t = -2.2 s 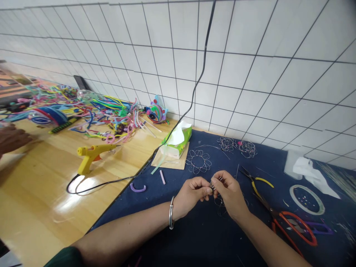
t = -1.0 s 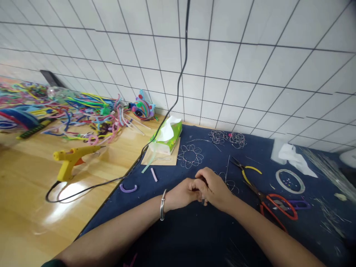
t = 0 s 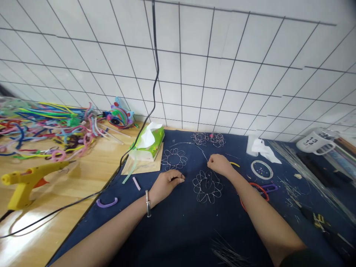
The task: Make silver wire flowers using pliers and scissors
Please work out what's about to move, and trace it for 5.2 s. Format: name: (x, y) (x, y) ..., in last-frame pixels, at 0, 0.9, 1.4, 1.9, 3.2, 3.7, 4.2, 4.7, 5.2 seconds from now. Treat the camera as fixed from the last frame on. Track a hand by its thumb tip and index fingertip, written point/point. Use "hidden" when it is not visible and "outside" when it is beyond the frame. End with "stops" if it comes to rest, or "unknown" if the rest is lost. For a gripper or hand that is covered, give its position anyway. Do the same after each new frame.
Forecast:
red-handled scissors: (253, 193) (253, 193) (253, 193) (248, 195) hidden (284, 180) stops
long silver wire strand: (202, 151) (232, 143) (236, 149) (236, 149) (236, 149) (236, 149) hidden hidden hidden
small bundle of short silver wires: (182, 179) (183, 178) (183, 178) (183, 177) (184, 178) (184, 180) (188, 185) (193, 190) (197, 195)
left hand: (183, 179)/(184, 182) (184, 178)/(184, 181) (184, 179)/(184, 182) (183, 179)/(184, 181) (184, 180)/(184, 182) (185, 182)/(186, 184) (193, 194)/(196, 197) (197, 198)/(200, 200) (195, 197)/(199, 199)
right hand: (211, 163)/(212, 165) (239, 149)/(239, 147) (236, 159)/(237, 155) (246, 175)/(248, 172) unknown

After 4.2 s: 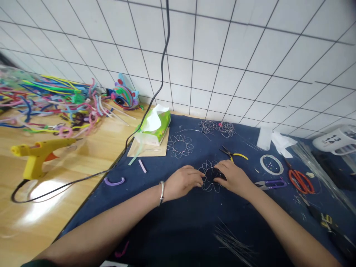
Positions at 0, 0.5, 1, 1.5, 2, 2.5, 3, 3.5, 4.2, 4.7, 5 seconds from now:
silver wire flower: (210, 176) (209, 176) (212, 176) (212, 176) (210, 177) (210, 175) (214, 157) (213, 152) stops
small bundle of short silver wires: (195, 173) (200, 178) (204, 184) (195, 167) (194, 171) (190, 170) (191, 166) (181, 170) (184, 172) stops
left hand: (200, 183)/(202, 186) (204, 187)/(206, 189) (201, 186)/(206, 189) (197, 173)/(195, 176) (194, 177)/(196, 175) (191, 175)/(192, 176) (185, 172)/(189, 173) (174, 168)/(174, 171) (181, 172)/(178, 173) (178, 174)/(176, 173) (175, 170)/(176, 174)
right hand: (217, 179)/(214, 167) (214, 177)/(214, 171) (224, 166)/(219, 162) (225, 165)/(221, 161) (214, 174)/(208, 170) (215, 183)/(213, 183) (216, 166)/(217, 167) (205, 166)/(206, 166) (196, 174)/(193, 169) (196, 173)/(194, 174) (198, 171)/(196, 173)

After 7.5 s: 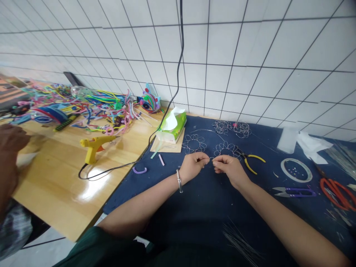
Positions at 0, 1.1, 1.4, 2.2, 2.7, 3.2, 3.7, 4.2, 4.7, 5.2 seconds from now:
short silver wire piece: (211, 159) (210, 161) (210, 162) (212, 162) (211, 160) (211, 160) (210, 161) (208, 159) (193, 156) (193, 163)
left hand: (208, 160)/(210, 161) (209, 164)/(210, 163) (209, 166)/(209, 164) (212, 166)/(211, 166) (209, 162)/(209, 162) (211, 164)/(209, 163) (210, 164)/(209, 163) (206, 162)/(206, 161) (189, 156)/(191, 157) (190, 160)/(192, 162)
right hand: (215, 162)/(213, 161) (213, 164)/(213, 164) (213, 163)/(212, 164) (214, 162)/(214, 163) (215, 161)/(213, 160) (214, 161)/(213, 162) (214, 161)/(213, 161) (214, 161)/(211, 160) (196, 171)/(196, 170) (201, 173)/(201, 176)

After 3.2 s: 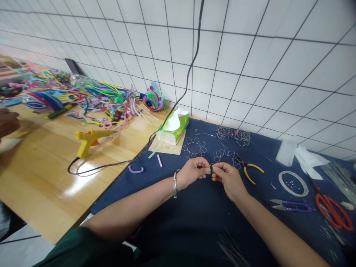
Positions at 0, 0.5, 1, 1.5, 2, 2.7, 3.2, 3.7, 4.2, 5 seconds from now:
short silver wire piece: (211, 167) (211, 168) (209, 165) (193, 161) (192, 168) stops
left hand: (211, 170)/(210, 170) (211, 170)/(209, 170) (207, 168)/(206, 167) (190, 161)/(191, 161) (190, 164)/(192, 166) (195, 170)/(197, 173) (195, 171)/(197, 173) (200, 174)/(198, 176) (200, 171)/(201, 173) (207, 170)/(207, 169)
right hand: (215, 168)/(214, 168) (216, 168)/(214, 168) (215, 168)/(211, 166) (195, 177)/(195, 175) (200, 178)/(200, 182) (214, 175)/(211, 176) (213, 176)/(208, 175) (214, 176)/(210, 179) (213, 173)/(209, 174) (211, 171)/(211, 171)

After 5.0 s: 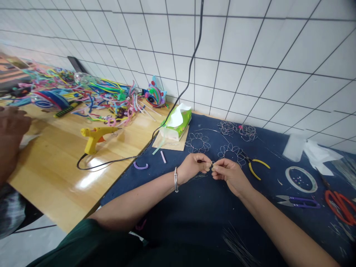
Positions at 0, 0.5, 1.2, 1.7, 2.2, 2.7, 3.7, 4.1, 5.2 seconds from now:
short silver wire piece: (212, 165) (212, 165) (212, 163) (212, 164) (194, 157) hidden hidden hidden hidden
left hand: (212, 165)/(212, 165) (213, 165)/(212, 165) (212, 164)/(212, 164) (211, 164)/(211, 164) (190, 158)/(192, 158) (198, 164)/(197, 165) (199, 167)/(201, 169) (201, 169)/(201, 171) (212, 167)/(211, 166)
right hand: (216, 167)/(215, 167) (216, 166)/(215, 166) (218, 164)/(215, 163) (217, 165)/(214, 165) (206, 177)/(203, 178) (211, 174)/(208, 177) (217, 172)/(210, 171) (216, 171)/(211, 172) (218, 167)/(216, 166)

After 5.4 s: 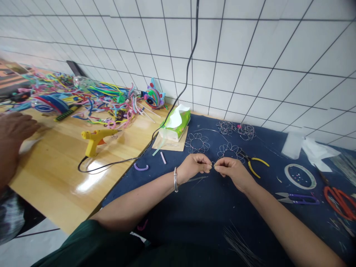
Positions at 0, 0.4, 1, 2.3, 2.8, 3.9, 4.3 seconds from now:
short silver wire piece: (213, 164) (212, 164) (212, 165) (214, 167) (213, 166) (193, 159) hidden
left hand: (212, 167)/(211, 166) (212, 167)/(210, 166) (212, 168)/(210, 167) (215, 169)/(214, 165) (214, 168)/(213, 167) (190, 164)/(191, 163) (197, 167)/(195, 169)
right hand: (217, 168)/(215, 167) (215, 167)/(214, 167) (216, 167)/(215, 167) (218, 164)/(216, 165) (218, 164)/(217, 166) (206, 178)/(206, 181) (210, 171)/(209, 175)

